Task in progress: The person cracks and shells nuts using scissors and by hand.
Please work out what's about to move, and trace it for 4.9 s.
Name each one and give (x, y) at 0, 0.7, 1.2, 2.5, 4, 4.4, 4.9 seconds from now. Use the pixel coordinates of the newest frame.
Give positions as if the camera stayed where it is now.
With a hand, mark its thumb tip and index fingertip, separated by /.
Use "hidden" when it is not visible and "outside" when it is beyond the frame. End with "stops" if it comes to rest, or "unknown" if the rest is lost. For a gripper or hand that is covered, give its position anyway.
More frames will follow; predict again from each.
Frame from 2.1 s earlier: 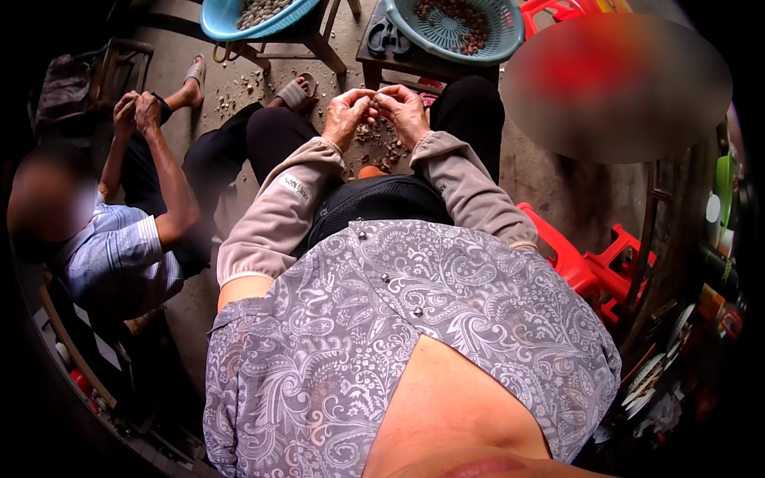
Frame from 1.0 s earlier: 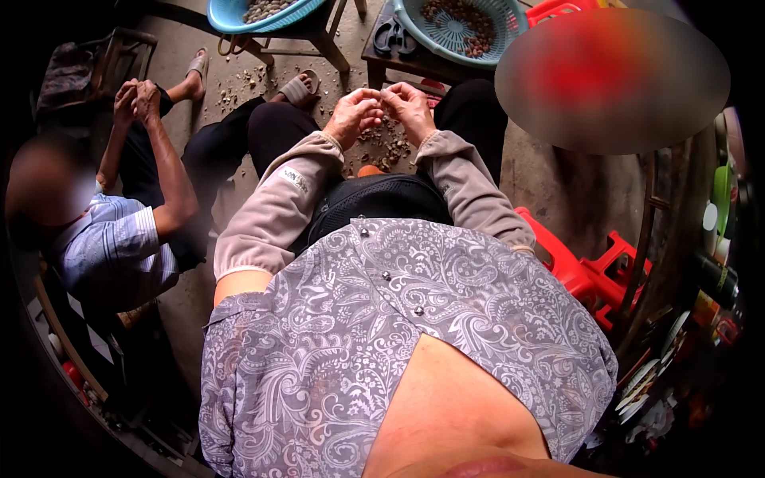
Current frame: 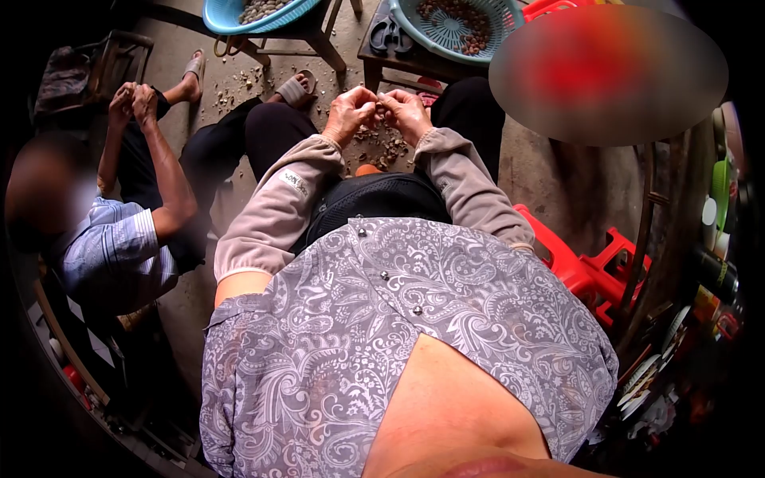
black-handled scissors: (390, 30) (390, 30) (390, 30) (390, 30) (361, 110) stops
small brown nut: hidden hidden hidden (355, 54) (376, 85) (377, 91) (372, 94)
left hand: (375, 104)/(378, 102) (371, 96)/(370, 96) (426, 16)/outside (354, 59)/(358, 56) (358, 131)/(352, 104) (354, 133)/(351, 103) (355, 140)/(348, 111)
right hand: (382, 94)/(380, 100) (385, 91)/(385, 96) (362, 125)/(368, 115) (375, 78)/(367, 78) (383, 87)/(382, 82) (379, 90)/(377, 88) (375, 92)/(372, 90)

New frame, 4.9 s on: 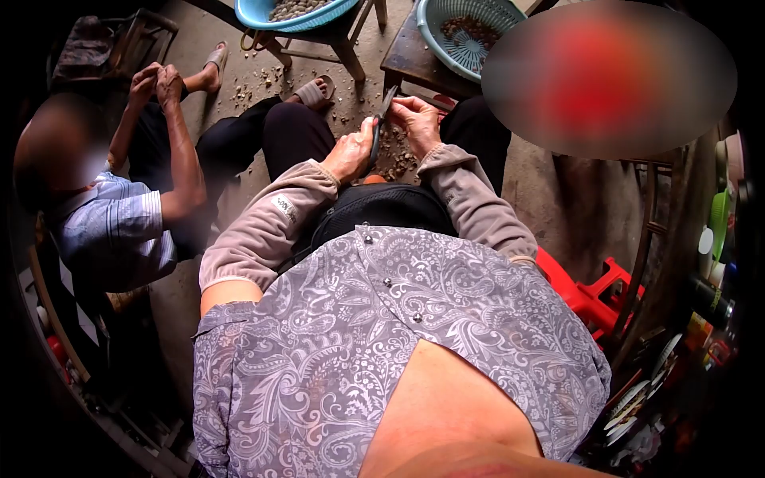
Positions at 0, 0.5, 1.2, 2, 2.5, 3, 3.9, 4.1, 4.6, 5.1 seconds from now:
black-handled scissors: (379, 121) (376, 121) (378, 122) (378, 123) (368, 111) (393, 114) (387, 122) (390, 121) (395, 61) (406, 50)
small brown nut: (392, 104) (391, 98) (391, 103) (395, 102) (401, 94) (408, 92) (401, 96) (400, 97) (415, 92) (417, 93)
left hand: (370, 147)/(367, 118) (371, 146)/(367, 109) (373, 151)/(371, 120) (371, 146)/(371, 115) (373, 127)/(366, 100) (386, 133)/(383, 104) (385, 148)/(382, 115) (393, 150)/(391, 121) (396, 75)/(384, 59) (412, 79)/(412, 76)
right hand: (395, 102)/(392, 100) (398, 102)/(396, 96) (394, 104)/(392, 101) (400, 102)/(397, 100) (410, 93)/(405, 91) (412, 93)/(410, 90) (406, 98)/(404, 96) (407, 97)/(404, 95) (424, 93)/(423, 89) (426, 93)/(426, 90)

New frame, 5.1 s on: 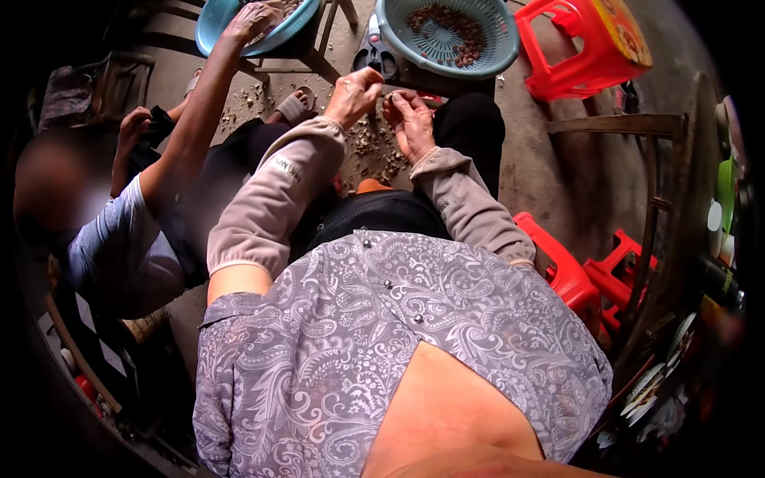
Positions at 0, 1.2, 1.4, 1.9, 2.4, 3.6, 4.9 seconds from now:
small brown nut: (388, 98) (366, 117) (364, 117) (363, 120) (368, 116) hidden hidden
left hand: (380, 85)/(380, 81) (363, 117)/(366, 119) (365, 121)/(363, 120) (352, 112)/(352, 114) (366, 118)/(371, 119) (383, 29)/(389, 32) (253, 12)/(259, 5)
right hand: (397, 97)/(397, 94) (373, 114)/(373, 111) (369, 114)/(371, 113) (373, 110)/(370, 112) (372, 113)/(373, 118) (358, 161)/(361, 144) (357, 143)/(356, 130)

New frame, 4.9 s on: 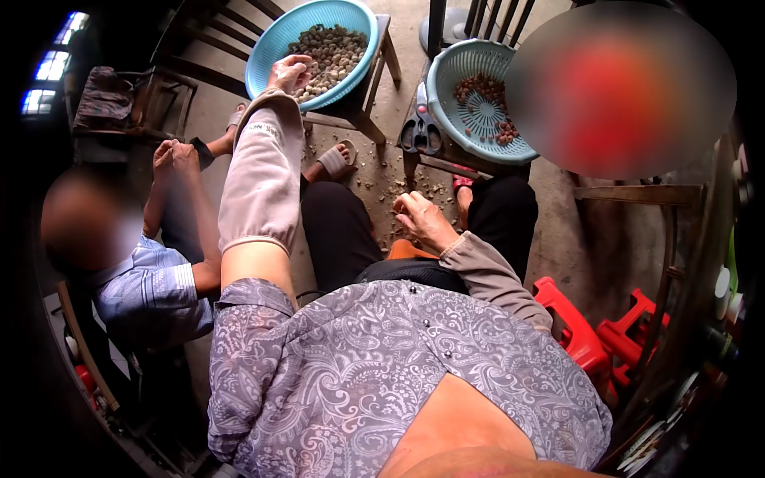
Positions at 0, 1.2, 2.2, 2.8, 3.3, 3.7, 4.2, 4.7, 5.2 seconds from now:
black-handled scissors: (421, 124) (421, 124) (423, 126) (405, 156) (401, 208) stops
small brown nut: hidden (416, 212) (432, 184) (442, 181) (417, 189) stops
left hand: (305, 65)/(311, 59) (412, 217)/(414, 208) (418, 139)/(414, 126) (414, 160)/(413, 156) (401, 235)/(393, 208) (397, 228)/(393, 202) stops
right hand: (400, 218)/(401, 206) (421, 212)/(417, 209) (437, 186)/(436, 180) (445, 182)/(444, 177) (422, 192)/(419, 186) (417, 193)/(415, 187) (412, 193)/(411, 189) (419, 191)/(416, 186) (416, 194)/(415, 194)

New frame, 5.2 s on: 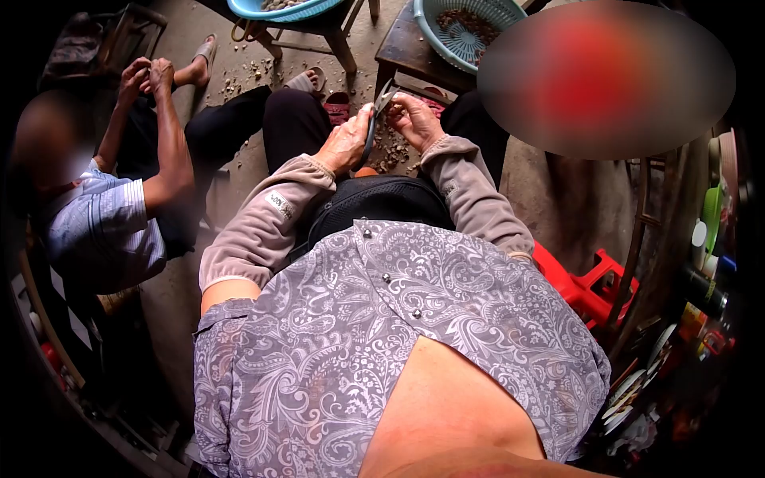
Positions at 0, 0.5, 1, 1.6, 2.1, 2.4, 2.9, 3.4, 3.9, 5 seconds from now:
black-handled scissors: (375, 114) (374, 119) (365, 107) (407, 43) (398, 44) stops
small brown nut: (392, 96) (387, 96) (399, 84) (424, 79) (400, 88) (392, 94) (387, 95) (386, 97) (393, 95) (385, 99)
left hand: (369, 134)/(368, 105) (373, 140)/(374, 114) (374, 108)/(377, 102) (407, 44)/(404, 36) (400, 92)/(397, 86) (392, 102)/(388, 98) (387, 103)/(382, 99) (382, 100)/(379, 98) (390, 99)/(392, 95) (382, 99)/(387, 98)
right hand: (394, 97)/(393, 97) (395, 96)/(392, 95) (409, 85)/(401, 83) (432, 80)/(424, 76) (408, 89)/(403, 88) (398, 93)/(395, 97) (389, 96)/(392, 106) (391, 93)/(388, 104) (398, 90)/(391, 98) (391, 99)/(389, 104)

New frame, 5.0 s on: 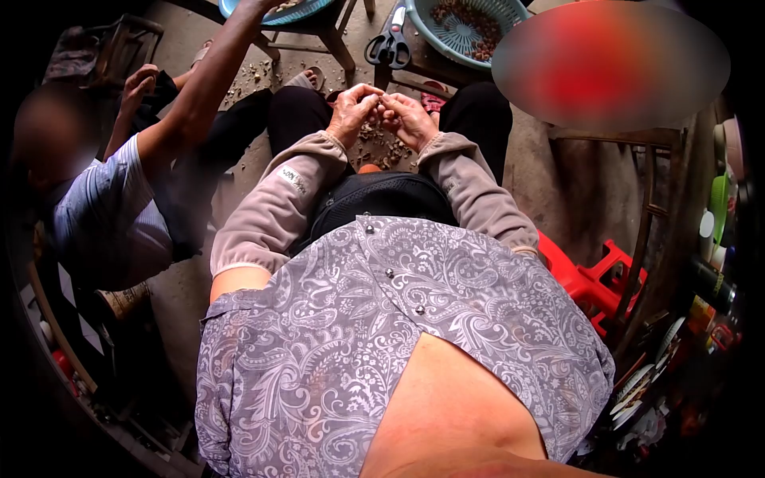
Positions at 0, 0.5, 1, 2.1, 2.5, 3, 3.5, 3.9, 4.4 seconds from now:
left hand: (378, 97)/(383, 96) (377, 98)/(383, 98) (381, 112)/(379, 110) (378, 104)/(379, 106) (370, 102)/(371, 102) (381, 100)/(381, 103) (370, 99)/(371, 102) (380, 97)/(392, 109) (385, 101)/(388, 99)

